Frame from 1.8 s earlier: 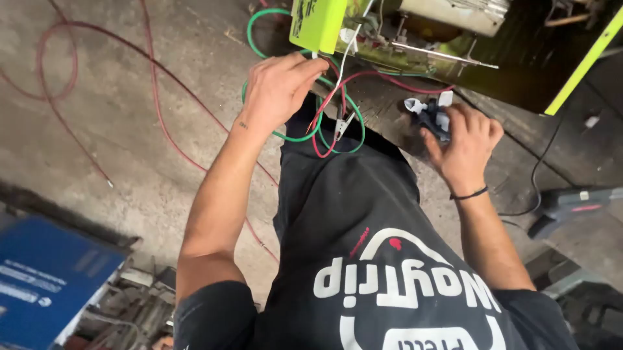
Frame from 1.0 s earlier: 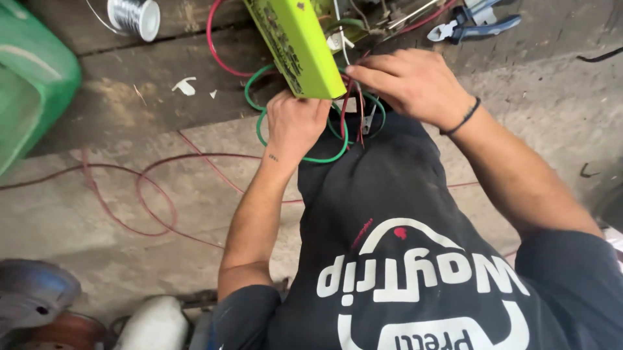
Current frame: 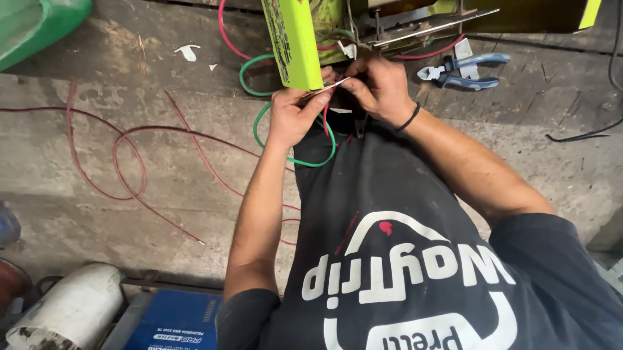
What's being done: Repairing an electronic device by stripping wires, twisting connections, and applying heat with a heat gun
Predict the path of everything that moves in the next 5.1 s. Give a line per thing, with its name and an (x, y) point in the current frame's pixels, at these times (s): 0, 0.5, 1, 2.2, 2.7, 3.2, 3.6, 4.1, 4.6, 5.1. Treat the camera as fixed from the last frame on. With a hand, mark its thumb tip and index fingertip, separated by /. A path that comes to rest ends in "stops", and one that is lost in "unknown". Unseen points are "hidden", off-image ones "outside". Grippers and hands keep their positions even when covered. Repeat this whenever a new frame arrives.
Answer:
blue-handled cutting pliers: (458, 72) (458, 72) (458, 72) (458, 72) (458, 72) (479, 76) (494, 79) (544, 65) stops
flat metal blade: (465, 56) (465, 56) (465, 56) (465, 56) (465, 56) (466, 65) (467, 71) (468, 78) (387, 112) (355, 110)
white wire with copper ends: (335, 85) (331, 87) (351, 96) (359, 96) (348, 92) (342, 94) (338, 86) (339, 89) (354, 88) (351, 87)
left hand: (328, 94)/(329, 76) (321, 102)/(318, 92) (328, 133)/(329, 130) (351, 131)/(344, 147) (346, 125)/(353, 110) (356, 119)/(361, 108) (350, 116)/(358, 115) (338, 120)/(348, 118) (351, 123)/(361, 128) (350, 129)/(360, 136)
right hand: (345, 82)/(352, 75) (336, 86)/(340, 76) (352, 94)/(349, 81) (368, 119)/(371, 121) (380, 114)/(384, 116) unknown

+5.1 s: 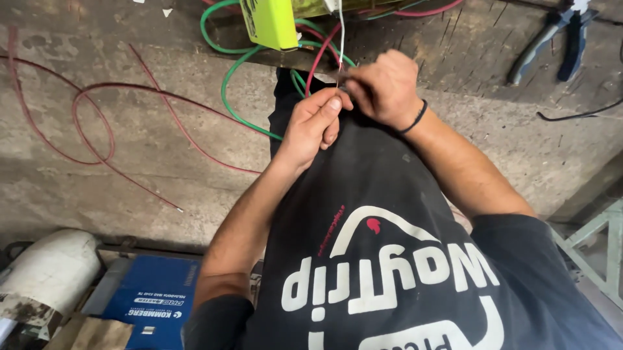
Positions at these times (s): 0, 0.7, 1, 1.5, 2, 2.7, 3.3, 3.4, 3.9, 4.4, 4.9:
flat metal blade: (346, 78) (341, 79) (332, 93) (329, 94) (336, 88) (333, 60) (330, 81) (335, 75) (332, 68) (326, 64) (372, 77)
white wire with copper ends: (342, 49) (335, 48) (333, 54) (329, 56) (335, 50) (330, 40) (329, 47) (332, 49) stops
left hand: (338, 101)/(349, 110) (334, 106)/(343, 115) (328, 106)/(339, 115) (326, 108)/(337, 116) (332, 106)/(345, 112) (327, 109)/(338, 116) (326, 111)/(339, 118) (330, 109)/(342, 116) (325, 109)/(329, 95) (325, 110)/(326, 95) (325, 108)/(339, 116)
right hand: (351, 82)/(354, 71) (349, 83)/(353, 74) (340, 94)/(346, 84) (337, 90)/(345, 81) (338, 88)/(352, 80) (341, 62)/(347, 56) (338, 84)/(343, 76) (337, 81)/(346, 75) (345, 72)/(347, 68) (336, 71)/(361, 70) (375, 105)/(372, 74)

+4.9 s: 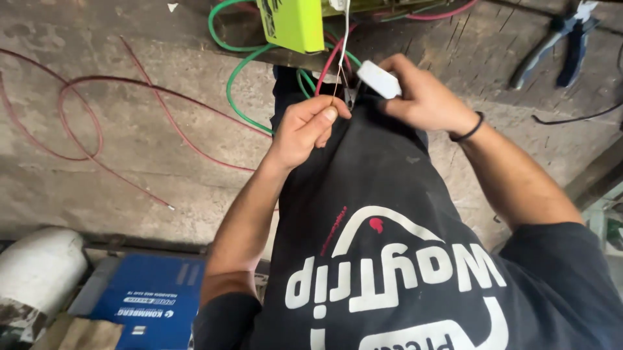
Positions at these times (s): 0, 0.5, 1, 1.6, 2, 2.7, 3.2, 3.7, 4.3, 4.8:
flat metal blade: (379, 80) (334, 71) (364, 61) (328, 87) (341, 102) (366, 128) (405, 157) (338, 67) (362, 98) (341, 86)
left hand: (334, 111)/(346, 118) (337, 112)/(349, 119) (322, 113)/(325, 99) (318, 106)/(316, 95) (321, 105)/(321, 90) (330, 116)/(344, 115) (321, 114)/(336, 123) (338, 112)/(346, 120) (338, 112)/(347, 122) (335, 113)/(344, 118)
right hand: (380, 108)/(378, 76) (352, 82)/(339, 74) (376, 68)/(372, 58) (342, 85)/(338, 83) (342, 76)/(349, 76) (363, 139)/(364, 126) (410, 149)/(412, 150) (353, 80)/(350, 74) (362, 112)/(362, 90) (345, 93)/(353, 92)

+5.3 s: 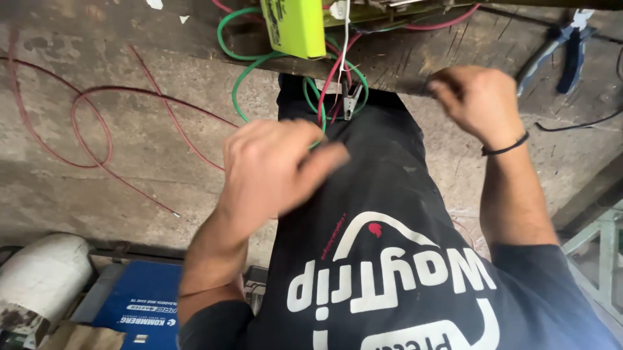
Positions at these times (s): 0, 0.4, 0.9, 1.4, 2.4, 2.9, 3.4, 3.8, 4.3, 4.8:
flat metal blade: (429, 86) (485, 44) (493, 23) stops
white wire with copper ends: (345, 51) (345, 51) (345, 51) (351, 57) (354, 62) (359, 69) (349, 72) (352, 89) (350, 77) (332, 62)
left hand: (344, 152)/(316, 151) (334, 225)/(326, 215) (303, 113)/(312, 114) (349, 93)/(344, 77) (360, 79)/(362, 70) (364, 87)/(373, 84) (349, 84)/(357, 85) (357, 87)/(364, 80) (342, 78)/(352, 101) (332, 70)/(340, 88)
right hand: (432, 83)/(437, 79) (487, 53)/(485, 47) (459, 62)/(467, 44) (363, 98)/(358, 80) (346, 96)/(346, 98) (353, 102)/(352, 119) (337, 100)/(347, 108) (341, 112)/(345, 139) (346, 115)/(348, 141) (326, 118)/(331, 136)

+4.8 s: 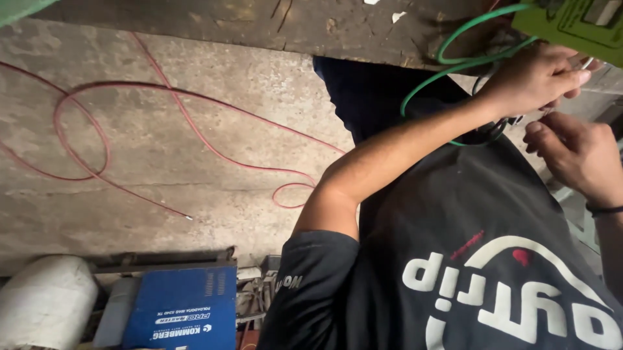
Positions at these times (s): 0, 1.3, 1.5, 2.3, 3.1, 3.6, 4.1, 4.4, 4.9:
blue-handled cutting pliers: outside outside outside outside outside outside outside (596, 65) (586, 71)
white wire with copper ends: (586, 64) (565, 94) (593, 92) outside outside outside outside outside outside
left hand: (589, 74)/(573, 93) (588, 68)/(577, 86) (584, 88)/(579, 87) (603, 93)/(607, 80) (614, 99)/(606, 90) (578, 96)/(582, 90) (596, 93)/(594, 97) (583, 92)/(591, 89) (596, 97)/(605, 89)
right hand: (533, 126)/(531, 144) (553, 106)/(540, 127) (583, 104)/(566, 118) outside outside outside outside outside outside/(608, 79)

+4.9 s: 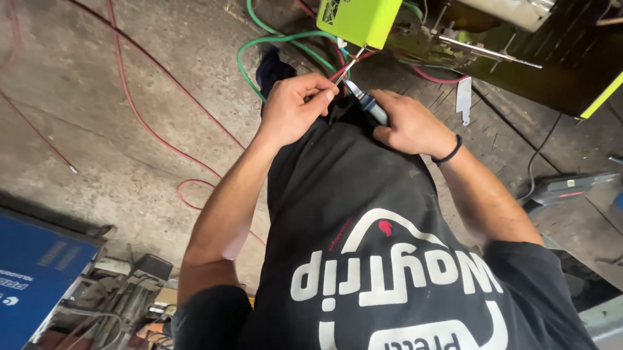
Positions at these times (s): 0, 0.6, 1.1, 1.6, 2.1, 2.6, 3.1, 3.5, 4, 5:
blue-handled cutting pliers: (370, 105) (366, 102) (365, 102) (366, 100) (365, 101) (379, 108) (454, 102) (466, 101) stops
white wire with copper ends: (349, 65) (353, 62) (348, 64) (350, 64) (347, 64) (368, 58) stops
left hand: (331, 94)/(339, 90) (333, 92)/(339, 87) (331, 91)/(338, 87) (331, 91)/(338, 86) (330, 91)/(338, 87) (299, 91)/(308, 84) outside outside (340, 54)/(320, 58) (334, 50)/(324, 58)
right hand: (375, 132)/(368, 105) (372, 126)/(364, 100) (369, 125)/(356, 90) (370, 123)/(357, 89) (367, 122)/(360, 100) (389, 127)/(383, 104) (437, 112)/(470, 92) (429, 105)/(440, 85) (367, 60)/(369, 40) (378, 56)/(375, 53)

